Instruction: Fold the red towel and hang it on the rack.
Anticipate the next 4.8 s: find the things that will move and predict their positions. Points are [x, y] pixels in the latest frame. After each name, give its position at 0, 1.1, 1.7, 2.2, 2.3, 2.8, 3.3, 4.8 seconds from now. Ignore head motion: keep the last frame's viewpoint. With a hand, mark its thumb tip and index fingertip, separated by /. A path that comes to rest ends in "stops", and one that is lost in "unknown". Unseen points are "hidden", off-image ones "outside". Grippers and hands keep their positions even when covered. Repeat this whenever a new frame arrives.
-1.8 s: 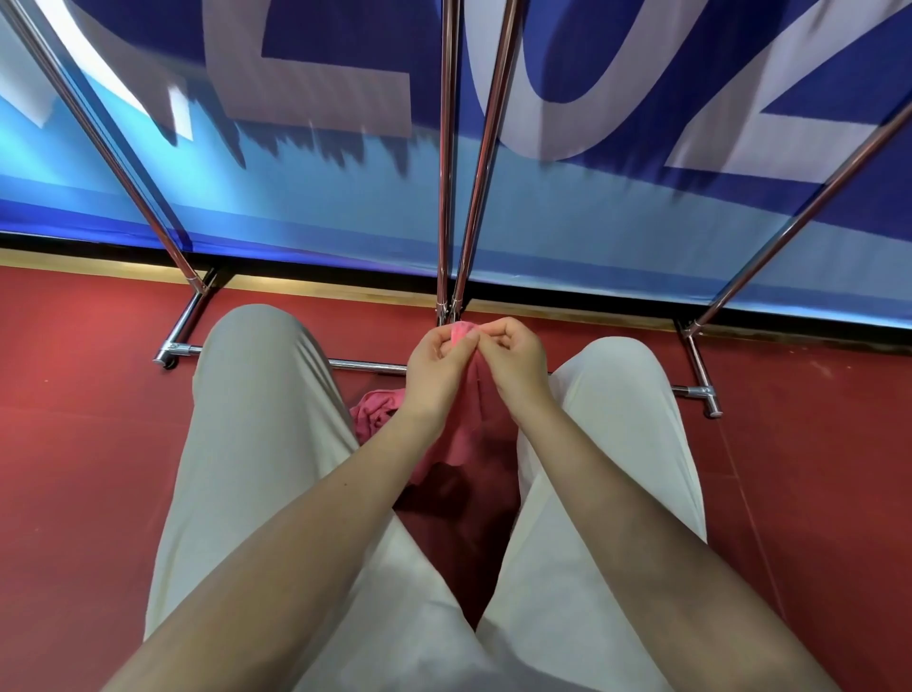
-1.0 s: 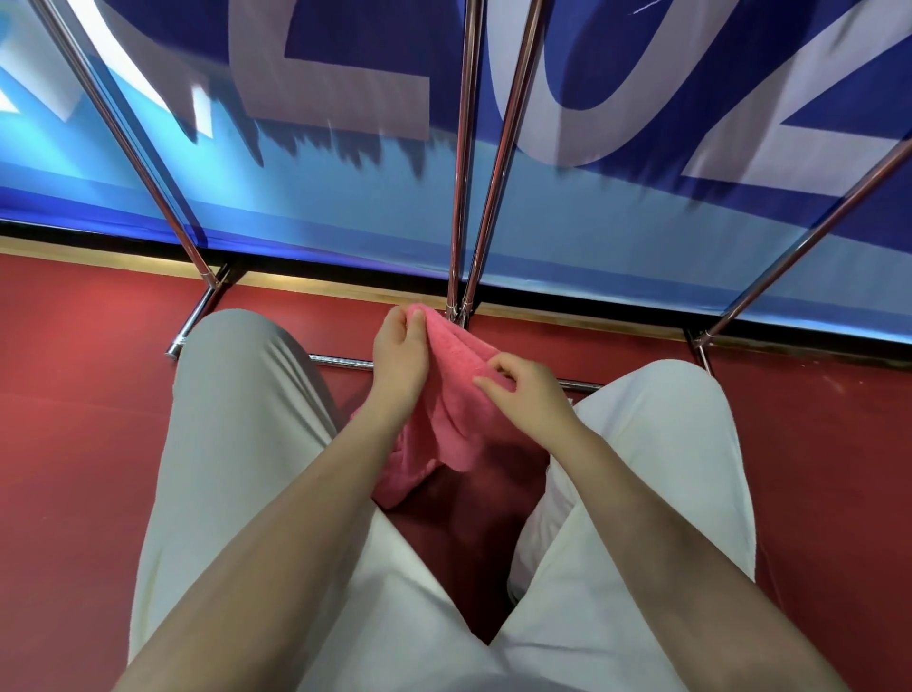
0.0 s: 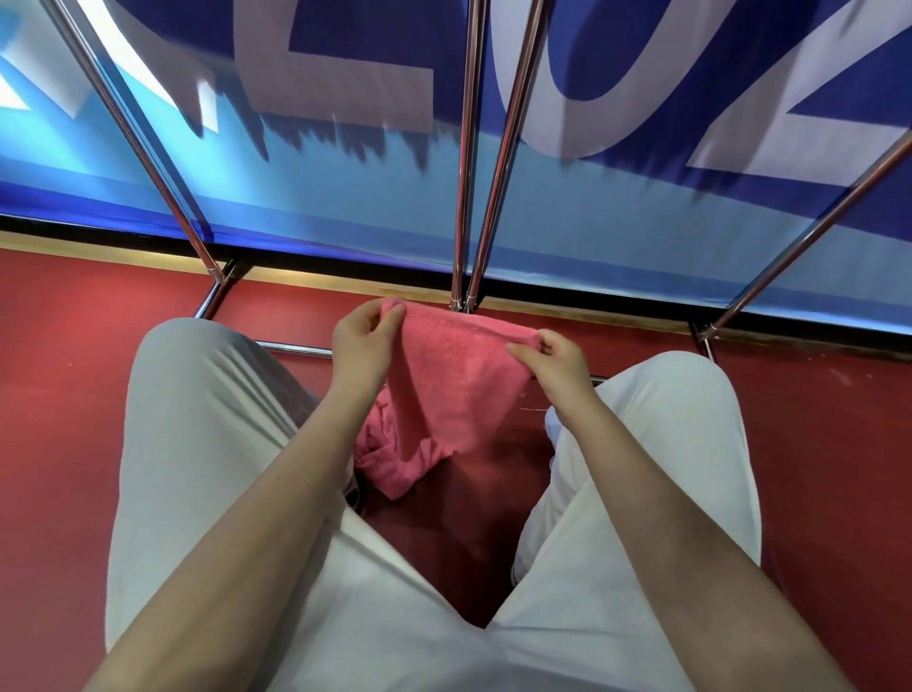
pinkish-red towel: [453, 374] [482, 350] [477, 375] [486, 386] [489, 393] [468, 356] [446, 321] outside
left hand: [395, 302]/[407, 302] [461, 300]/[474, 300] [465, 298]/[488, 304] [498, 314]/[503, 321] [495, 319]/[500, 332] [450, 300]/[457, 297] [426, 273]/[433, 271] [885, 26]/[898, 28]
right hand: [506, 348]/[516, 354] [503, 303]/[504, 326] [481, 326]/[496, 303] [503, 318]/[497, 320] [507, 321]/[495, 319] [481, 319]/[482, 304] [435, 378]/[431, 368] outside

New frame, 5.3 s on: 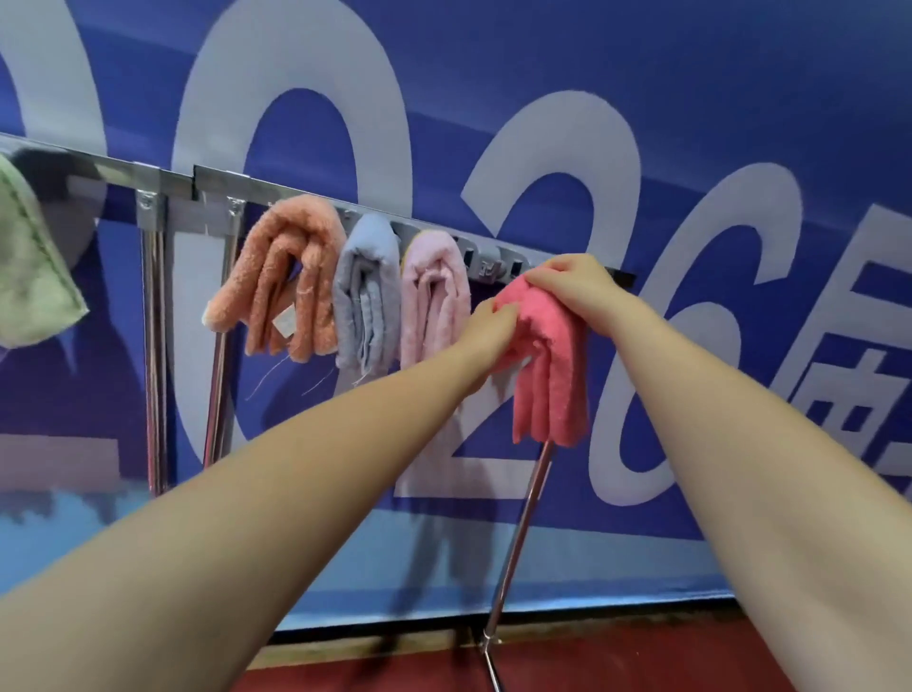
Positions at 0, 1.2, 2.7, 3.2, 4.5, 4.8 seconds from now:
pinkish-red towel: [546, 347] [501, 312] hidden hidden hidden [360, 435]
left hand: [511, 321]/[520, 315] [477, 277]/[469, 254] outside outside outside outside
right hand: [525, 275]/[527, 289] [492, 241]/[511, 265] outside outside outside outside

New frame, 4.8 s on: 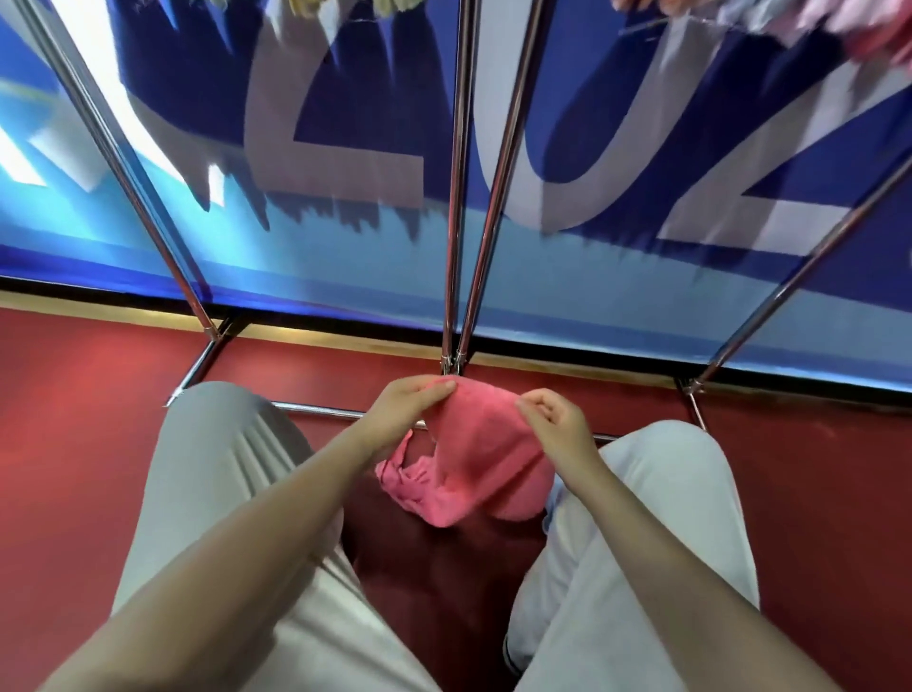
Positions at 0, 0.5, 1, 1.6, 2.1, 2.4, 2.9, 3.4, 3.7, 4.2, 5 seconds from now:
pinkish-red towel with white tag: [475, 451] [430, 427] [460, 433] [455, 463] [464, 485] [458, 483] [433, 441] [425, 429] [417, 437] [420, 443] [486, 490]
left hand: [452, 385]/[463, 388] [361, 318]/[364, 321] [363, 349]/[366, 345] [390, 399]/[396, 394] [467, 418]/[478, 405] [469, 415]/[476, 414] [383, 350]/[391, 358] [374, 331]/[384, 341] [346, 333]/[353, 336] [321, 332]/[326, 338] [494, 427]/[492, 447]
right hand: [516, 402]/[513, 407] [501, 433]/[512, 452] [571, 396]/[561, 396] [530, 395]/[509, 381] [492, 409]/[485, 410] [482, 412]/[484, 418] [467, 424]/[461, 435] [493, 411]/[484, 411] [471, 424]/[462, 439] [498, 425]/[485, 431] [502, 393]/[493, 412]

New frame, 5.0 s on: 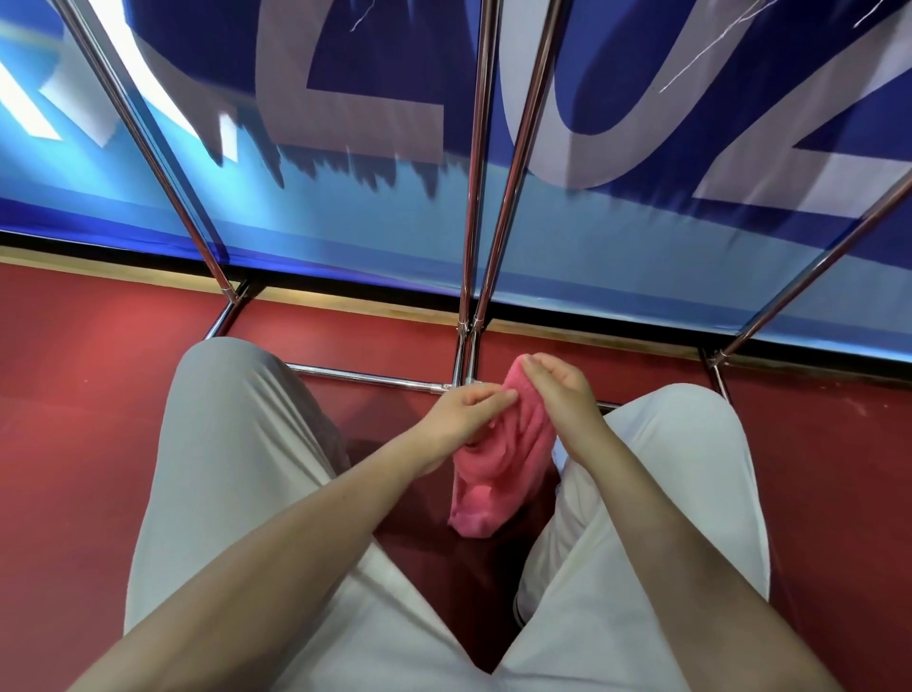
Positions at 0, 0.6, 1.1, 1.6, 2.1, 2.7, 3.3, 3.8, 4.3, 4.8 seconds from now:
pinkish-red towel with white tag: [503, 454] [474, 426] [469, 423] [439, 398] [448, 402] [494, 476] [467, 427] [404, 403] [394, 448] [447, 452]
left hand: [513, 392]/[509, 412] [466, 339]/[456, 367] [423, 312]/[431, 313] [326, 292]/[336, 306] [319, 317]/[328, 325] [482, 380]/[492, 399] [456, 346]/[451, 367] [341, 299]/[346, 319] [449, 357]/[453, 367] [450, 354]/[456, 362]
right hand: [521, 357]/[512, 376] [523, 367]/[512, 367] [489, 381]/[496, 398] [520, 392]/[509, 390] [510, 366]/[504, 383] [502, 371]/[495, 382] [498, 388]/[491, 392] [525, 383]/[506, 390] [458, 397]/[460, 364] [471, 397]/[470, 412]

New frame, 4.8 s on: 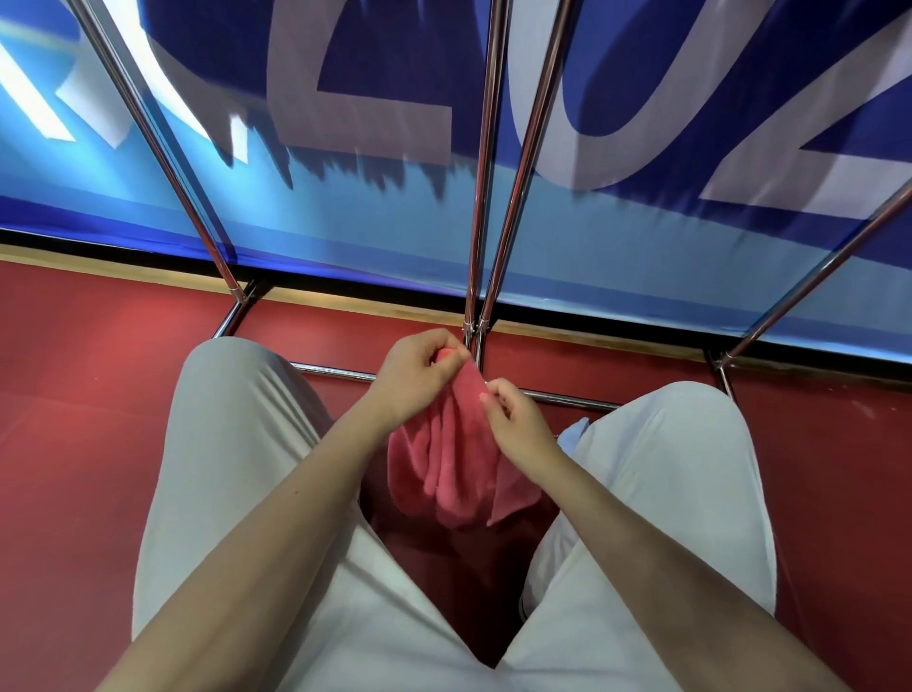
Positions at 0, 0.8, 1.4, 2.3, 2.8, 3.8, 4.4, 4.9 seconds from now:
pinkish-red towel with white tag: [456, 449] [406, 380] [440, 461] [466, 437] [476, 450] [472, 439] [408, 400] [401, 401]
left hand: [460, 352]/[465, 360] [303, 293]/[310, 310] [367, 341]/[372, 339] [454, 360]/[463, 358] [469, 352]/[479, 348] [471, 348]/[479, 340] [340, 291]/[342, 277] [300, 289]/[297, 277]
right hand: [480, 395]/[478, 410] [513, 414]/[509, 436] [518, 399]/[498, 391] [483, 381]/[491, 390] [486, 368]/[488, 380] [496, 372]/[500, 390] [471, 411]/[477, 428] [491, 422]/[502, 409]

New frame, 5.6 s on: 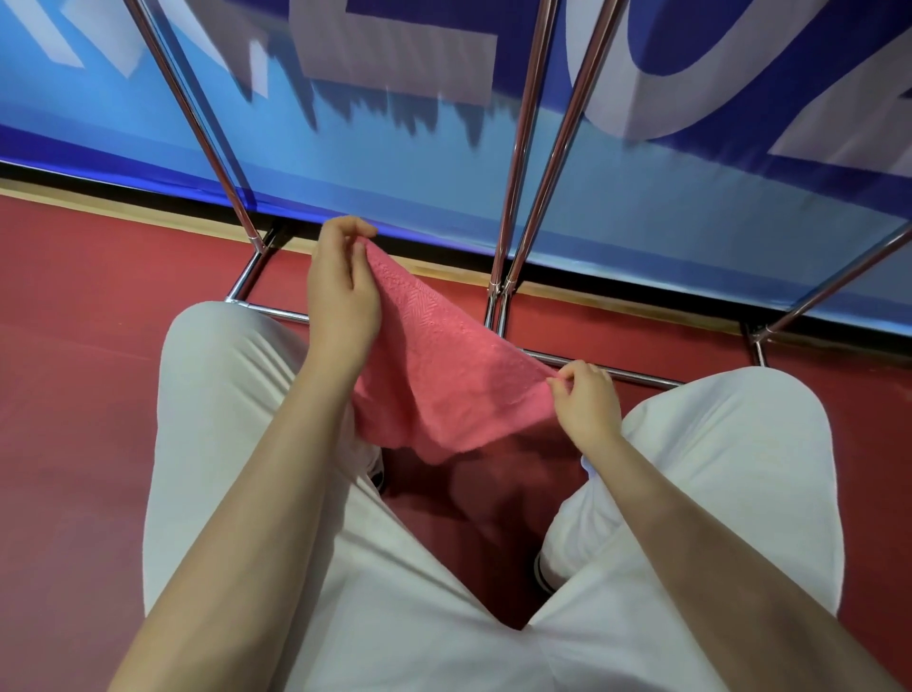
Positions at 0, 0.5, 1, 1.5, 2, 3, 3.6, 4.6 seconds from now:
pinkish-red towel with white tag: [442, 364] [514, 353] [525, 347] [513, 374] [535, 371] [508, 354] [512, 398] [497, 389]
left hand: [354, 248]/[372, 234] [385, 287]/[397, 253] [365, 280]/[372, 263] [367, 291]/[368, 292] [434, 318]/[440, 317] [500, 293]/[518, 287] [524, 311]/[536, 306] [492, 303]/[517, 308]
right hand: [554, 378]/[560, 383] [649, 306]/[651, 303] [655, 307]/[664, 315] [652, 315]/[649, 315] [639, 324]/[638, 328] [531, 313]/[522, 305] [534, 314]/[527, 310] [515, 346]/[520, 338]

